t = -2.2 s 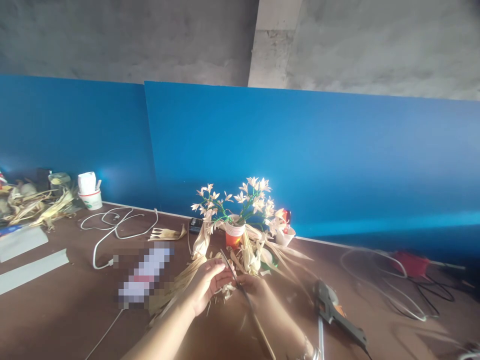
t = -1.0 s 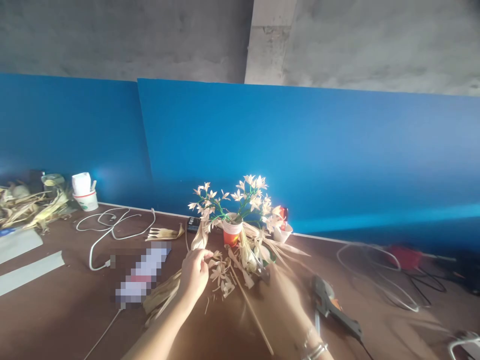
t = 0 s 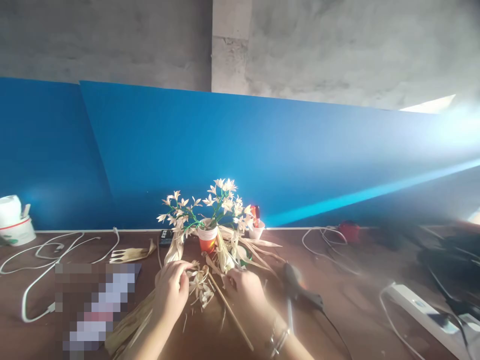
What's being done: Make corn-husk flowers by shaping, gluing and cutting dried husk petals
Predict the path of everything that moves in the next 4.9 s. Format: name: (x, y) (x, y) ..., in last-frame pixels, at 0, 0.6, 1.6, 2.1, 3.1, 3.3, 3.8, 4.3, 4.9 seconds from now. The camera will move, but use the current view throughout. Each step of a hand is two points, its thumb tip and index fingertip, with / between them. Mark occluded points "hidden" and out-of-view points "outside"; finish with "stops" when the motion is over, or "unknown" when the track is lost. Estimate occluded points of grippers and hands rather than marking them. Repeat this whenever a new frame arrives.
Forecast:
dark-handled scissors: (239, 266) (246, 269) (250, 265) (251, 265) (255, 267) hidden hidden hidden (246, 273)
left hand: (181, 274)/(192, 268) (202, 277)/(209, 273) (223, 253)/(222, 254) (225, 245)/(224, 251) (226, 252)/(236, 243) (224, 252)/(233, 245) (238, 253)/(236, 254) (232, 251)/(232, 256) (234, 248)/(236, 251)
right hand: (231, 279)/(231, 290) (245, 279)/(245, 271) (249, 274)/(245, 278) unknown

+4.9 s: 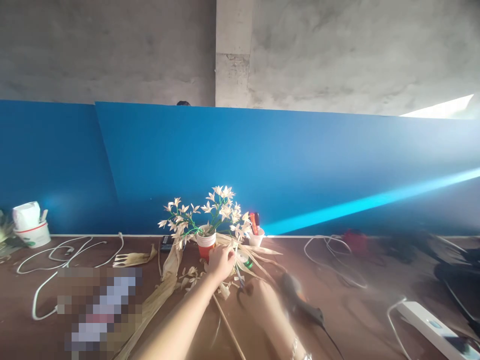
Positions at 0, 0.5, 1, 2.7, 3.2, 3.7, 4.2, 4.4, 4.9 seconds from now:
dark-handled scissors: (243, 281) (244, 281) hidden (248, 280) (260, 284) (250, 281) (240, 288) (242, 285) (243, 283)
corn husk strip: hidden hidden hidden (240, 264) (238, 260) (241, 261) (224, 276) (217, 277) (215, 273)
left hand: (233, 255)/(235, 258) (234, 256)/(236, 259) (234, 255)/(237, 258) (238, 257)/(244, 252) (239, 255)/(244, 248) (241, 255)/(247, 248) (224, 279)/(220, 268) (219, 284)/(218, 273) (220, 281)/(214, 289)

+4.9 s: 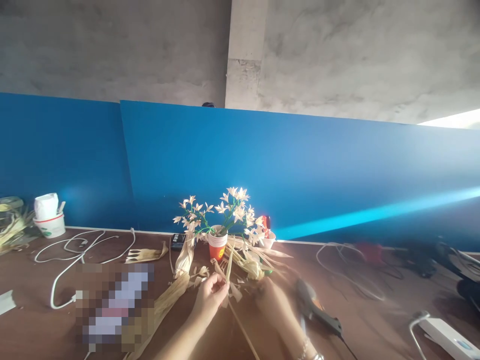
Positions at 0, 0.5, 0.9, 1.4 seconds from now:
corn husk strip: (228, 274) (237, 277) (238, 281) (238, 284)
left hand: (233, 282)/(226, 290) (241, 289)/(235, 296) (239, 289)/(237, 301) (238, 292)/(237, 302)
right hand: (263, 297)/(257, 289) (236, 287)/(236, 293) (239, 292)/(238, 298) (235, 288)/(238, 299)

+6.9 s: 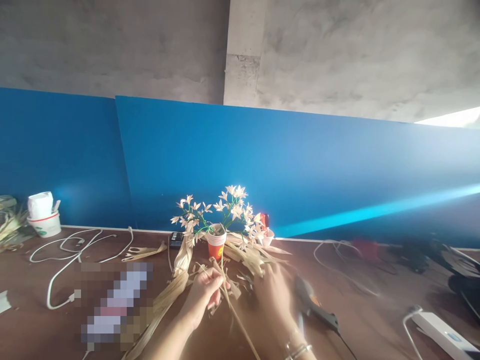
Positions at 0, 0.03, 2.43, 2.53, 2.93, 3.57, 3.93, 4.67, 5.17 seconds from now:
corn husk strip: (223, 277) (224, 276) (246, 264) (246, 265) (227, 277) (227, 278) (227, 282) (230, 283) (225, 277)
left hand: (226, 275)/(222, 284) (228, 277)/(223, 286) (215, 268)/(212, 272) (209, 265)/(200, 256) (228, 270)/(229, 292) (223, 286)/(229, 288) (229, 285)/(230, 284) (229, 278)/(231, 284) (214, 262)/(213, 269)
right hand: (253, 274)/(252, 273) (250, 274)/(250, 273) (245, 269)/(246, 281) (242, 269)/(244, 280) (230, 278)/(225, 286) (226, 282)/(230, 297) (227, 283)/(229, 291) (231, 280)/(232, 290) (230, 279)/(235, 288)

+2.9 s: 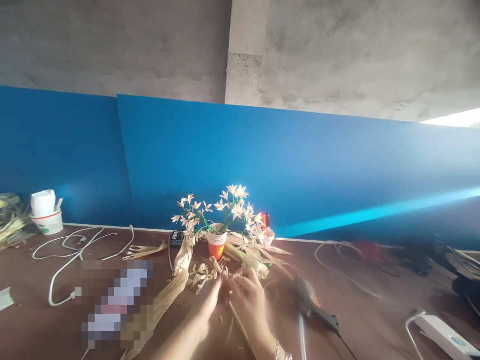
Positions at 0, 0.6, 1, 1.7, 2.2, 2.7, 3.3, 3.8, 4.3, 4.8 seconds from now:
left hand: (228, 270)/(229, 292) (223, 286)/(229, 288) (229, 284)/(230, 283) (229, 278)/(231, 284) (214, 262)/(213, 268) (203, 258)/(196, 249) (224, 278)/(228, 283) (225, 277)/(229, 284) (227, 271)/(229, 279) (229, 275)/(230, 272)
right hand: (230, 278)/(225, 286) (226, 282)/(230, 297) (227, 283)/(229, 291) (231, 280)/(232, 290) (231, 278)/(235, 288) (236, 279)/(239, 286) (235, 280)/(238, 287) (236, 280)/(237, 288) (225, 290)/(228, 299) (232, 276)/(231, 290)

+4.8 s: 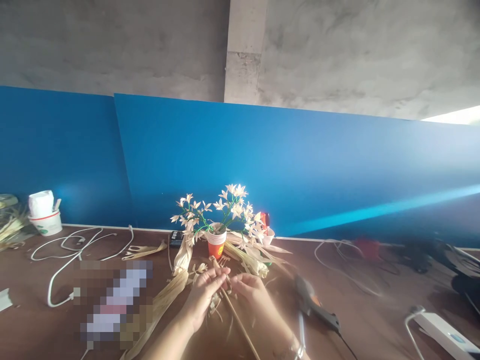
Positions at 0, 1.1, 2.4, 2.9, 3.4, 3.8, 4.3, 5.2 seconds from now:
hot glue gun: (311, 302) (311, 302) (311, 302) (311, 302) (311, 302) (306, 299) (284, 295) (245, 288)
left hand: (228, 275)/(229, 272) (235, 281)/(237, 274) (232, 285)/(239, 291) (239, 281)/(243, 292) (230, 280)/(232, 286) (228, 276)/(229, 282) (219, 274)/(220, 281) (221, 275)/(222, 282)
right hand: (231, 275)/(231, 289) (230, 276)/(230, 286) (238, 282)/(242, 296) (234, 274)/(240, 285) (247, 265)/(249, 280) (308, 307)/(302, 289) unknown

